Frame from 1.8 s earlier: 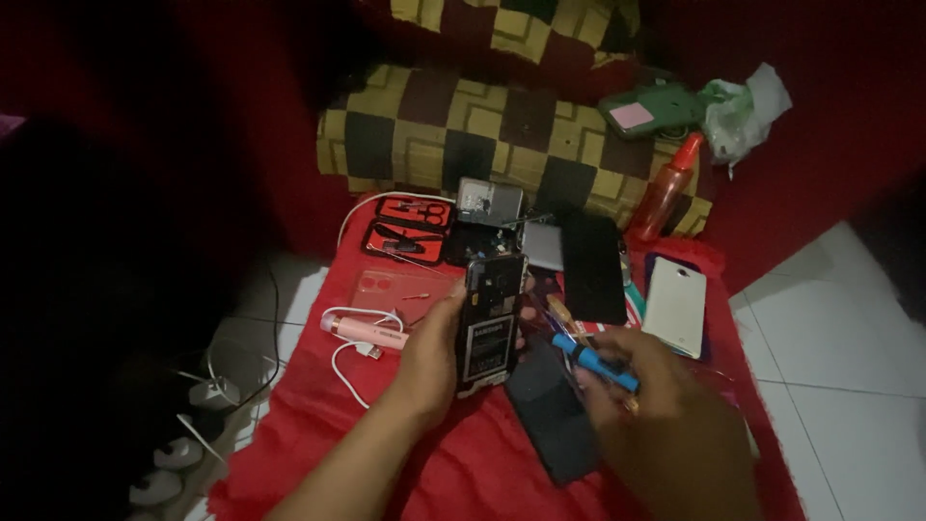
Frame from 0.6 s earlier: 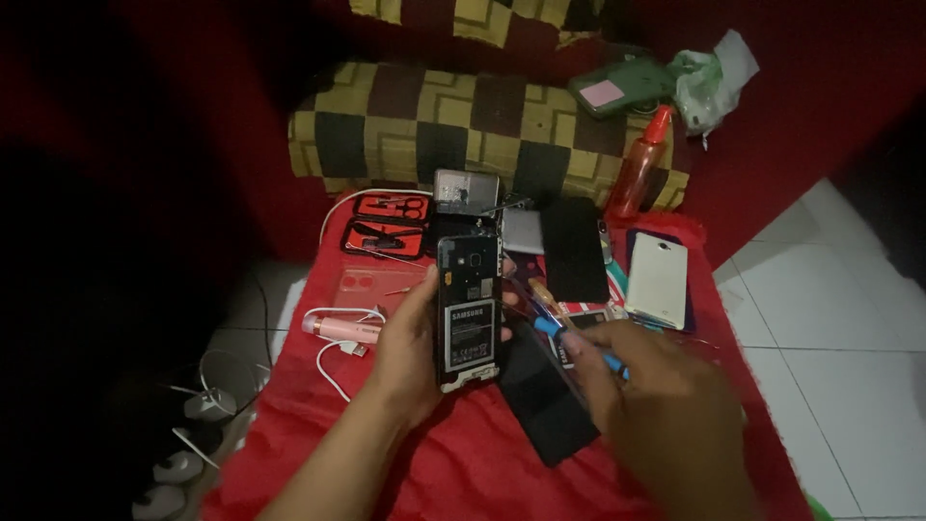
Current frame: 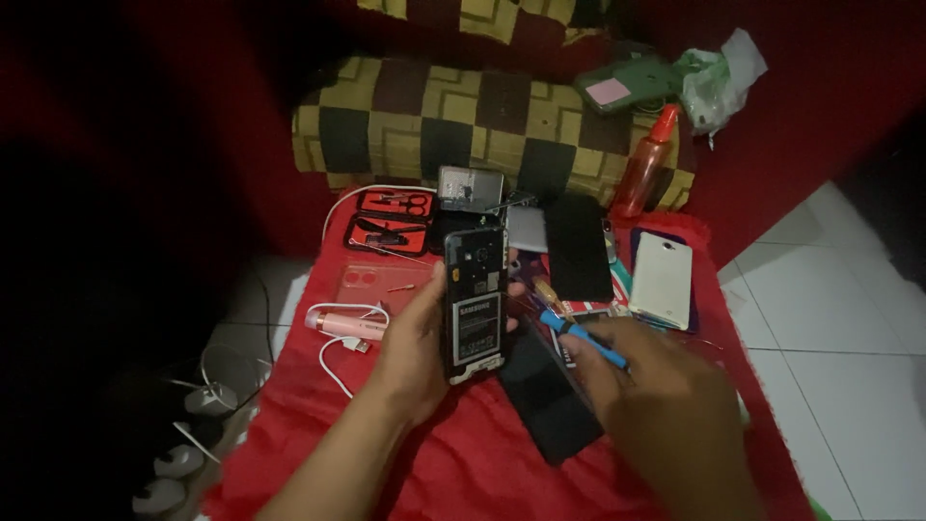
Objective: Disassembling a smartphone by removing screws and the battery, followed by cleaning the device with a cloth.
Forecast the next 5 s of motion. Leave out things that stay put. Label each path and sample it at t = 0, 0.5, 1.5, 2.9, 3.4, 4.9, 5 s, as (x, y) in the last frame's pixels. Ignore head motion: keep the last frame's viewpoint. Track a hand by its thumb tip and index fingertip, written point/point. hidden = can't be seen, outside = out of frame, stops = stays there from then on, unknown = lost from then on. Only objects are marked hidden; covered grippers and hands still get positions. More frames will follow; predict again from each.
black Samsung smartphone: (475, 304) (473, 308) (481, 309) (476, 310) (476, 311) (445, 289) (445, 288)
blue precision screwdriver: (576, 334) (551, 349) (547, 347) (554, 350) (552, 356) (526, 388) (525, 387)
left hand: (434, 266)/(498, 257) (428, 261)/(502, 250) (436, 268)/(501, 255) (454, 278)/(481, 231) (455, 280)/(482, 233) (398, 257)/(458, 225) (401, 258)/(459, 225)
right hand: (578, 349)/(593, 330) (553, 369)/(568, 343) (547, 371)/(562, 338) (546, 385)/(578, 325) (561, 369)/(569, 358) (532, 413)/(536, 384) (531, 415)/(537, 381)

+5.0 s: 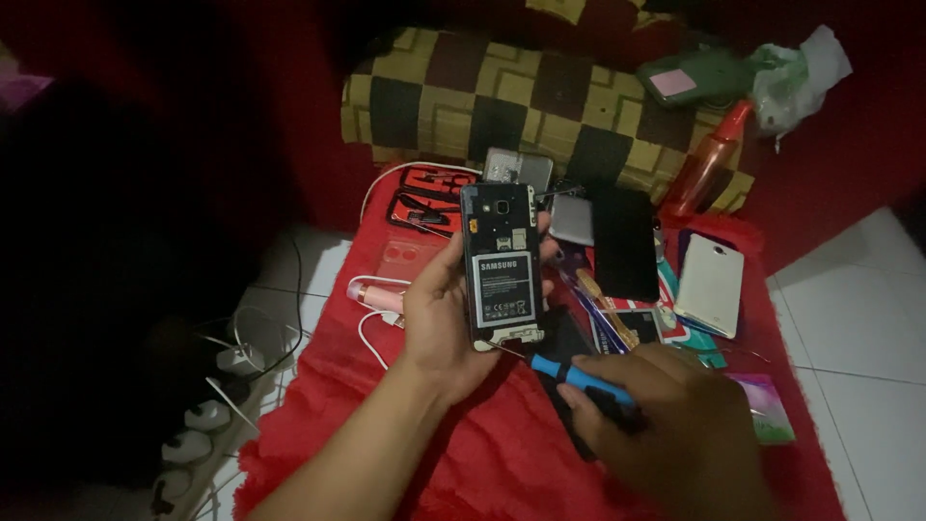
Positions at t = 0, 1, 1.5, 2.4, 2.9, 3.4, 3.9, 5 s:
blue precision screwdriver: (570, 375) (571, 374) (575, 370) (571, 366) (590, 368) (592, 367) (582, 365) (580, 364)
left hand: (461, 230)/(523, 202) (472, 253)/(503, 219) (471, 256)/(507, 221) (469, 245)/(500, 207) (451, 240)/(504, 204) (450, 241)/(512, 210) stops
right hand: (575, 404)/(583, 371) (591, 384)/(586, 377) (579, 402)/(586, 375) (590, 370)/(596, 372) (585, 386)/(598, 363) (587, 383)/(601, 361) (583, 390)/(589, 361) (585, 376)/(592, 361)

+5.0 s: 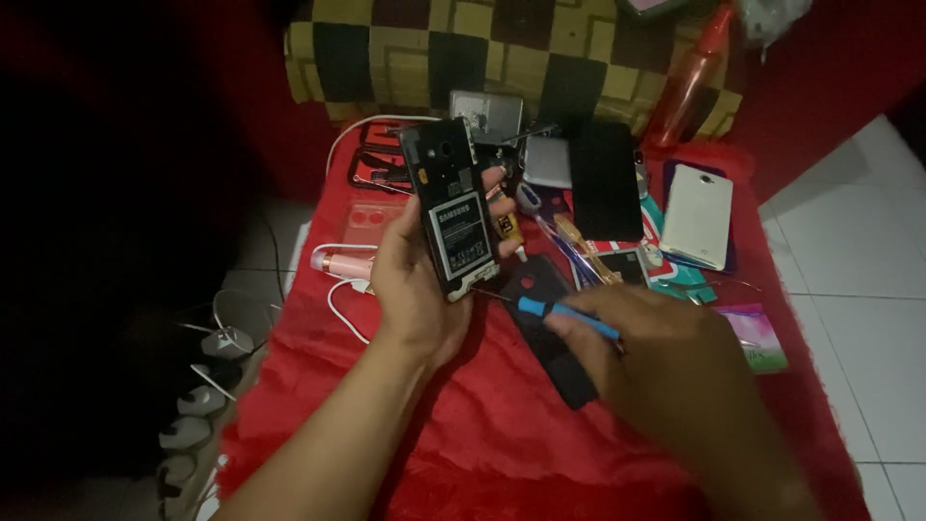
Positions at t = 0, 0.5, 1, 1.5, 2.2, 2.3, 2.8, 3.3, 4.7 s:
blue precision screwdriver: (557, 313) (562, 311) (561, 311) (588, 306) (580, 308) (582, 309) (591, 306) (582, 311) (607, 298)
right hand: (562, 325)/(569, 308) (556, 349)/(575, 283) (557, 328)/(567, 311) (583, 313)/(603, 297) (581, 321)/(600, 302) (584, 319)/(600, 302) (592, 311)/(608, 299) (586, 320)/(602, 298) (602, 310)/(619, 291)

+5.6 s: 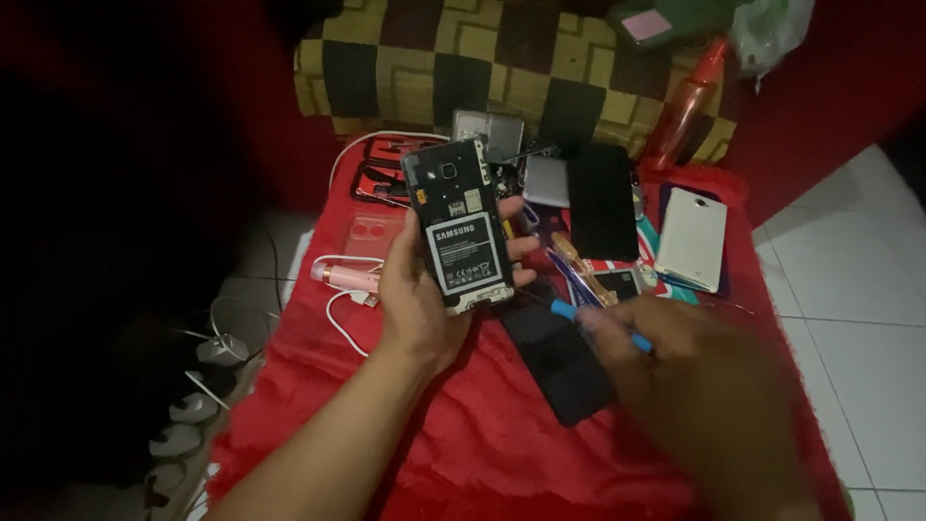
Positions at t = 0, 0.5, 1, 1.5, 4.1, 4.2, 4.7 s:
black Samsung smartphone: (457, 226) (479, 237) (445, 217) (474, 231) (474, 233) (473, 237) (498, 243)
blue precision screwdriver: (584, 318) (604, 287) (705, 247) (630, 297) (607, 317) stops
amber toothbrush: (595, 284) (595, 284) (595, 284) (595, 284) (604, 320) (605, 286) (583, 270)
left hand: (409, 212)/(473, 177) (426, 217)/(501, 191) (403, 205)/(469, 179) (420, 214)/(489, 184) (435, 214)/(499, 197) (475, 232)/(504, 205) (522, 257)/(521, 230)
right hand: (601, 322)/(621, 332) (632, 298)/(637, 291) (706, 265)/(700, 249) (631, 322)/(628, 332) (646, 368)/(631, 352) (653, 331)/(636, 318) (616, 319)/(608, 288)

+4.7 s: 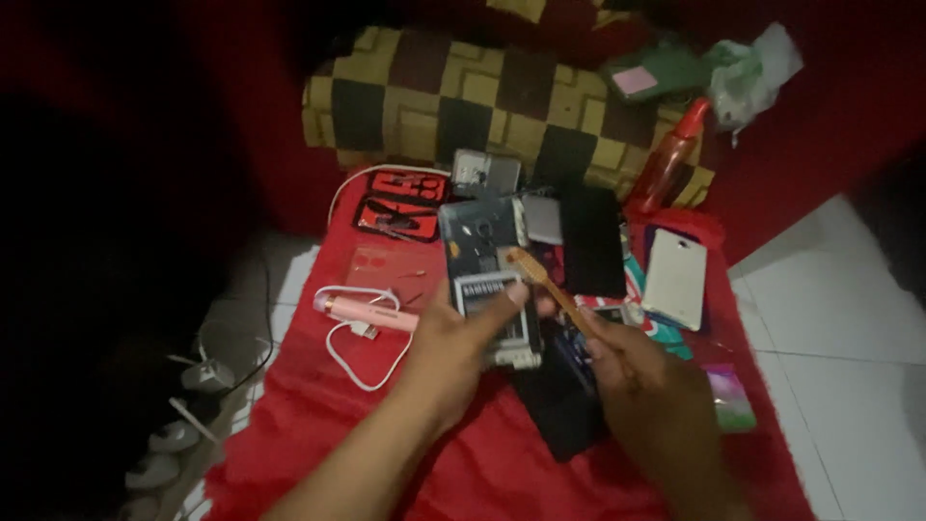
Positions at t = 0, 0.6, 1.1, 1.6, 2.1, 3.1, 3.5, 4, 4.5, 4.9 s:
black Samsung smartphone: (491, 282) (501, 306) (487, 305) (500, 315) (513, 326) (521, 321) (519, 320) (511, 315) (512, 315) (519, 316)
amber toothbrush: (570, 310) (567, 301) (544, 318) (533, 318) (555, 302) (556, 314) (579, 298) (550, 317) (592, 299) (551, 301)
left hand: (514, 297)/(512, 269) (500, 301)/(516, 281) (496, 313)/(462, 230) (501, 307)/(483, 240) (518, 326)/(503, 253) (526, 322)/(511, 249) (528, 322)/(513, 249) (523, 326)/(499, 241) (523, 322)/(498, 238) (526, 330)/(510, 241)
right hand: (600, 356)/(593, 326) (589, 348)/(587, 319) (575, 353)/(564, 318) (568, 350)/(562, 321) (582, 343)/(575, 311) (578, 350)/(573, 317) (605, 337)/(590, 311) (587, 350)/(583, 323) (612, 333)/(608, 307) (580, 332)/(577, 302)

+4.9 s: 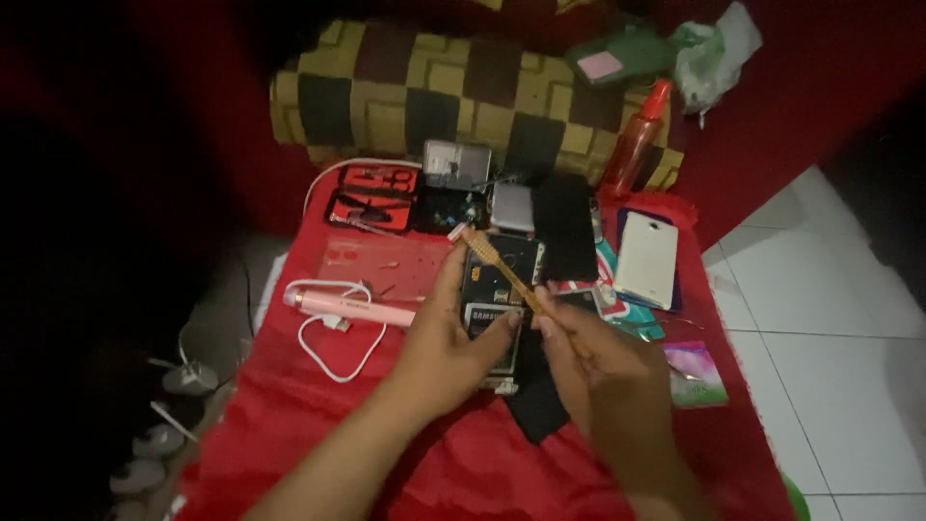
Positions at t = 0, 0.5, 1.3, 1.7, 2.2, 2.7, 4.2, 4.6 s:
black Samsung smartphone: (498, 311) (495, 313) (453, 290) (395, 268) (399, 270) (469, 303) (495, 334) (491, 329)
amber toothbrush: (528, 295) (536, 295) (583, 277) (576, 327) (588, 314) stops
black phone back cover: (537, 392) (537, 392) (537, 392) (537, 392) (523, 380) (481, 297) (495, 329) (485, 325)
left hand: (506, 326)/(486, 237) (505, 320)/(475, 237) (464, 297)/(424, 211) (379, 250)/(385, 212) (367, 252)/(401, 210) (447, 288)/(453, 237) (449, 284)/(489, 244) (429, 273)/(481, 255)
right hand: (560, 325)/(556, 295) (570, 321)/(564, 300) (597, 318)/(595, 290) (582, 332)/(586, 297) (529, 414)/(557, 350) (491, 379)/(492, 299) (487, 367)/(508, 299) (540, 341)/(508, 377)

